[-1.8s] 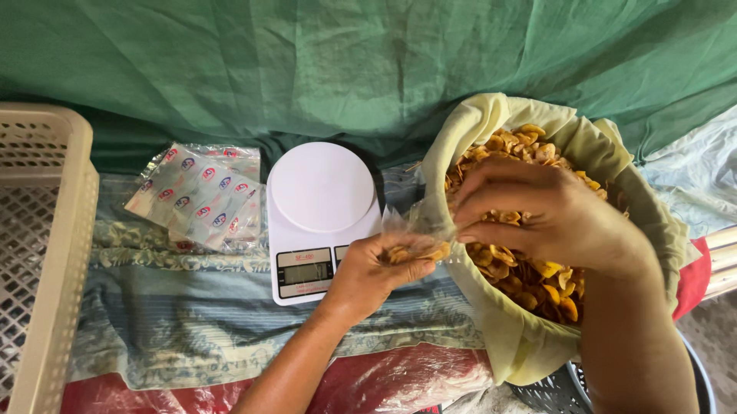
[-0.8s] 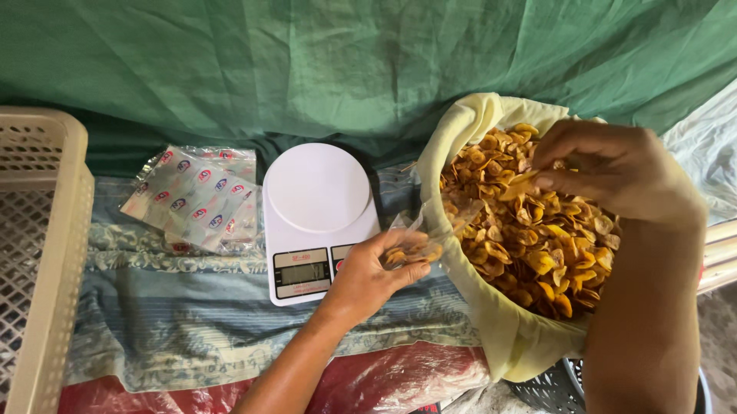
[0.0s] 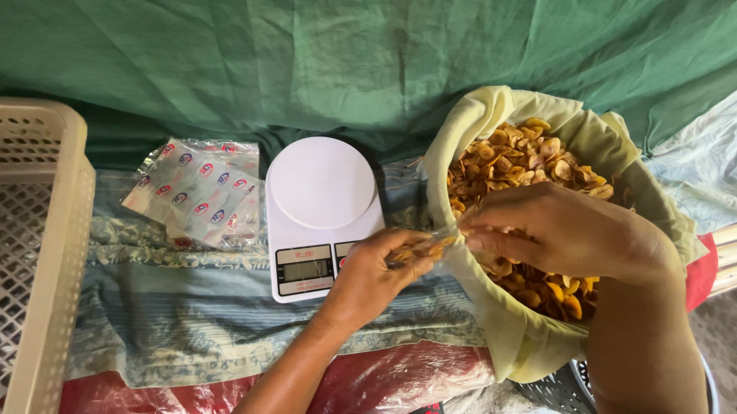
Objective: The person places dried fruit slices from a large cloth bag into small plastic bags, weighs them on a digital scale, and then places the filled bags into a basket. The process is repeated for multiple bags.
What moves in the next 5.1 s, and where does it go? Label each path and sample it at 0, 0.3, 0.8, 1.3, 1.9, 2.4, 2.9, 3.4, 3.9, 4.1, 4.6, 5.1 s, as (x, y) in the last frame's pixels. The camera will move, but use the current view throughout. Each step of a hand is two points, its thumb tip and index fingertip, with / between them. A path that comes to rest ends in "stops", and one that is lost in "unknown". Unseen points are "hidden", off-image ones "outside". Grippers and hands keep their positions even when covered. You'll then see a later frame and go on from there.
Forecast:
small clear plastic bag: (428, 244) (431, 244) (442, 233) (440, 232) (439, 236) (421, 245) (427, 252) (436, 229) (435, 228) (432, 228) stops
dried fruit slices: hidden hidden hidden (511, 200) (506, 201) (423, 242) hidden hidden hidden hidden hidden hidden
dried fruit slices: hidden hidden hidden hidden hidden hidden hidden hidden hidden hidden (496, 188) (525, 163)
right hand: (477, 248)/(459, 225) (472, 230)/(457, 208) (523, 193)/(534, 191) (517, 195)/(525, 191) (537, 197)/(533, 180) (444, 245)/(422, 238) (466, 253)/(406, 250) (493, 195)/(521, 193) (507, 177)/(515, 176) (486, 191)/(503, 184) (498, 199)/(500, 183) (538, 160)/(530, 147)

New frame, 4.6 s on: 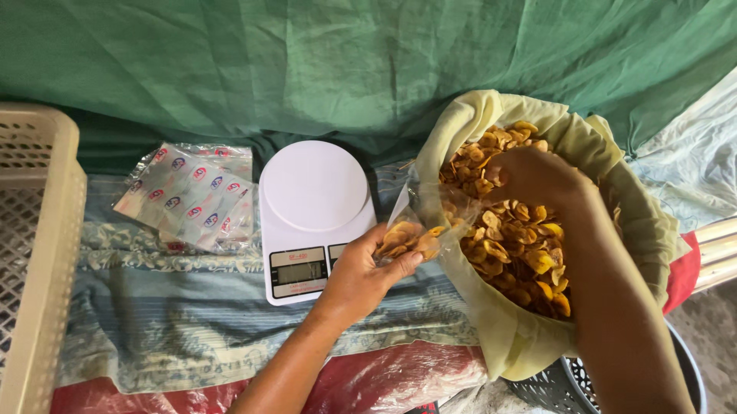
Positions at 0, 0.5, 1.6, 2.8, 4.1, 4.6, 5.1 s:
dried fruit slices: (486, 187) (512, 162) (447, 234) hidden hidden hidden hidden
dried fruit slices: hidden hidden hidden hidden (491, 204) (441, 226) hidden
left hand: (420, 256)/(416, 235) (421, 261)/(418, 233) (425, 271)/(416, 219) (418, 257)/(414, 229) (421, 261)/(416, 220) (426, 268)/(421, 221) (424, 266)/(418, 239)
right hand: (488, 198)/(490, 183) (524, 158)/(516, 147) (467, 234)/(465, 217) (495, 180)/(508, 171) (498, 191)/(496, 184) (455, 230)/(446, 225) (468, 225)/(448, 211)

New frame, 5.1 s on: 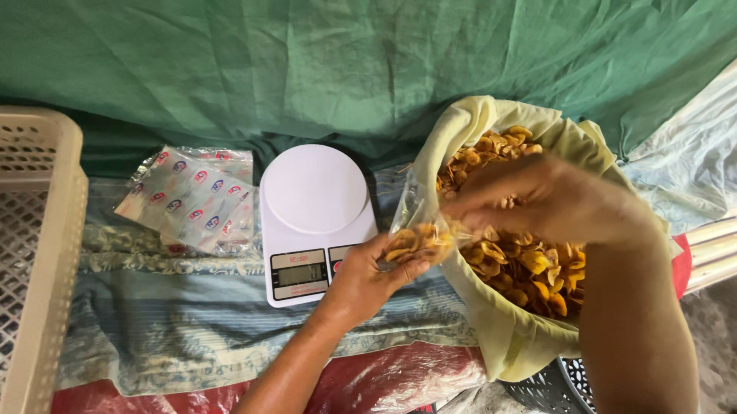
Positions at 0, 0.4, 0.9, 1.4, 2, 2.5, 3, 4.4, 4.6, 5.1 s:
small clear plastic bag: (424, 230) (422, 223) (424, 225) (429, 234) (425, 225) (424, 227) (423, 245) (435, 235) (435, 234) (409, 218)
dried fruit slices: hidden hidden (490, 212) (462, 221) hidden hidden hidden hidden hidden hidden
dried fruit slices: hidden hidden hidden hidden hidden (489, 192) (409, 251) hidden hidden hidden
left hand: (426, 267)/(421, 241) (422, 258)/(417, 229) (423, 256)/(416, 231) (429, 269)/(423, 233) (425, 262)/(417, 230) (427, 264)/(419, 234) (433, 275)/(427, 249) (432, 268)/(420, 234) (430, 271)/(416, 239) (419, 252)/(410, 225)
right hand: (470, 225)/(450, 213) (493, 235)/(475, 216) (499, 211)/(496, 202) (489, 223)/(482, 205) (480, 213)/(468, 199) (502, 186)/(495, 177) (430, 255)/(412, 246) (478, 230)/(476, 212) (494, 219)/(486, 203) (491, 205)/(487, 197)

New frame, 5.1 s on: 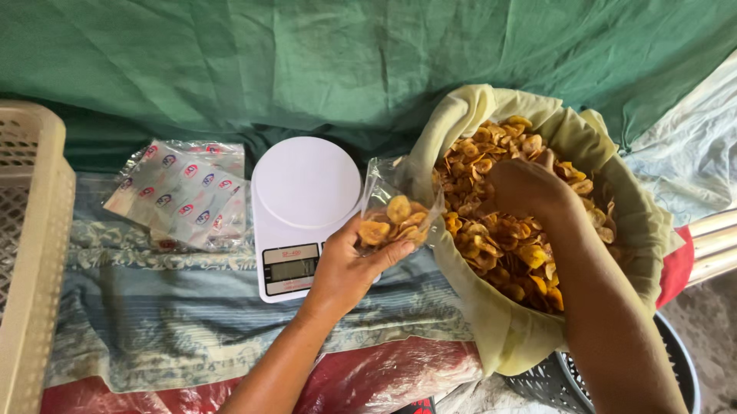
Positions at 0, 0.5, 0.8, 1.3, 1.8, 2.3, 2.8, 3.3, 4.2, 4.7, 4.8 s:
small clear plastic bag: (398, 212) (408, 216) (404, 220) (341, 179) (295, 188) (303, 189) (303, 189) (303, 189) (349, 215) (337, 224) (332, 210)
dried fruit slices: hidden (480, 181) (405, 215) hidden hidden hidden hidden hidden hidden hidden hidden
left hand: (410, 246)/(401, 218) (415, 256)/(403, 226) (414, 256)/(402, 229) (255, 191)/(197, 167) (256, 194)/(213, 173) (255, 194)/(217, 175) (262, 195)/(231, 175) (259, 196)/(244, 180) (318, 207)/(310, 203) (320, 211)/(283, 161) (336, 226)/(300, 169)
right hand: (486, 197)/(481, 188) (493, 183)/(500, 162) (444, 256)/(425, 213) (363, 171)/(360, 162) (322, 219)/(321, 208) (388, 212)/(380, 195) (391, 196)/(388, 182) (369, 249)/(341, 241) (380, 212)/(378, 201) (351, 217)/(350, 206) (359, 205)/(355, 197)

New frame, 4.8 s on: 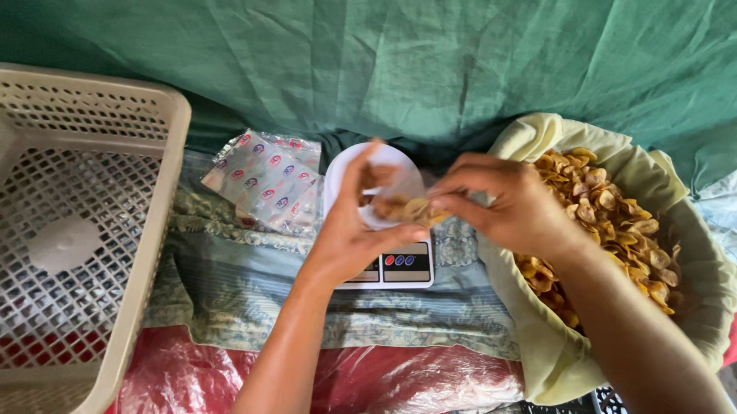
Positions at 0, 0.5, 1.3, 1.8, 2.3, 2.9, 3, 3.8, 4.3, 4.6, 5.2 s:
small clear plastic bag: (408, 206) (324, 93) (128, 139) (139, 137) (147, 136) stops
small clear plastic bag: hidden hidden hidden hidden hidden hidden hidden (312, 191) (333, 122) (385, 175) (467, 199)
left hand: (414, 220)/(389, 164) (328, 180)/(355, 174) (333, 186)/(352, 180) (337, 187)/(348, 177) (357, 193)/(345, 174) (293, 199)/(289, 191) (294, 193)/(291, 189) (312, 207)/(302, 159) (332, 209)/(321, 142) (346, 184)/(354, 171) (450, 210)/(438, 216)
right hand: (439, 203)/(436, 196) (358, 89)/(358, 87) (127, 110)/(121, 103) (126, 103)/(115, 99) (202, 97)/(183, 65) (345, 208)/(338, 200) (342, 214)/(333, 204) (326, 206)/(329, 198) (390, 110)/(387, 119) (426, 145)/(426, 153) (476, 183)/(468, 159)

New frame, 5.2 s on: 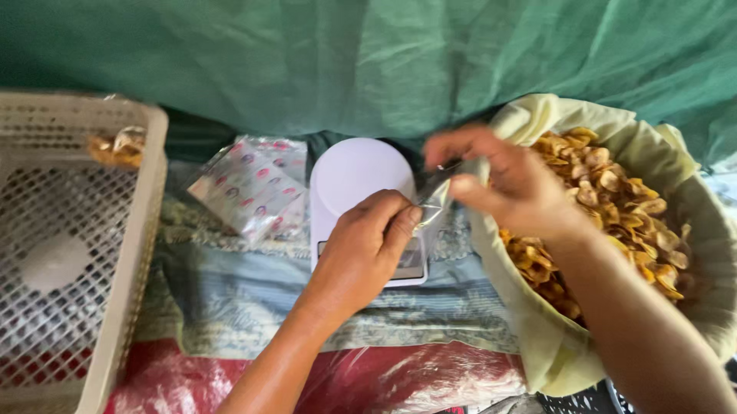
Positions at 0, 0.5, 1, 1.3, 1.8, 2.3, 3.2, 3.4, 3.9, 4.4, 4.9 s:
small clear plastic bag: (435, 198) (407, 225) (408, 214) (413, 221) (423, 238) (419, 234) (430, 209) (437, 206) (423, 238) (431, 238) (432, 214)
left hand: (417, 210)/(408, 217) (398, 207)/(401, 220) (396, 201)/(388, 206) (399, 202)/(385, 223) (406, 213)/(403, 210) (417, 224)/(399, 227) (412, 221)/(411, 211) (416, 245)/(430, 235) (401, 236)/(421, 216) (419, 237)/(419, 194) (439, 252)/(417, 189)
right hand: (444, 180)/(434, 153) (402, 198)/(412, 195) (418, 196)/(420, 198) (419, 185)/(432, 203) (406, 201)/(427, 207) (416, 217)/(411, 207) (430, 186)/(425, 172) (442, 163)/(437, 153) (438, 250)/(437, 238) (442, 257)/(415, 237) (446, 234)/(443, 222)

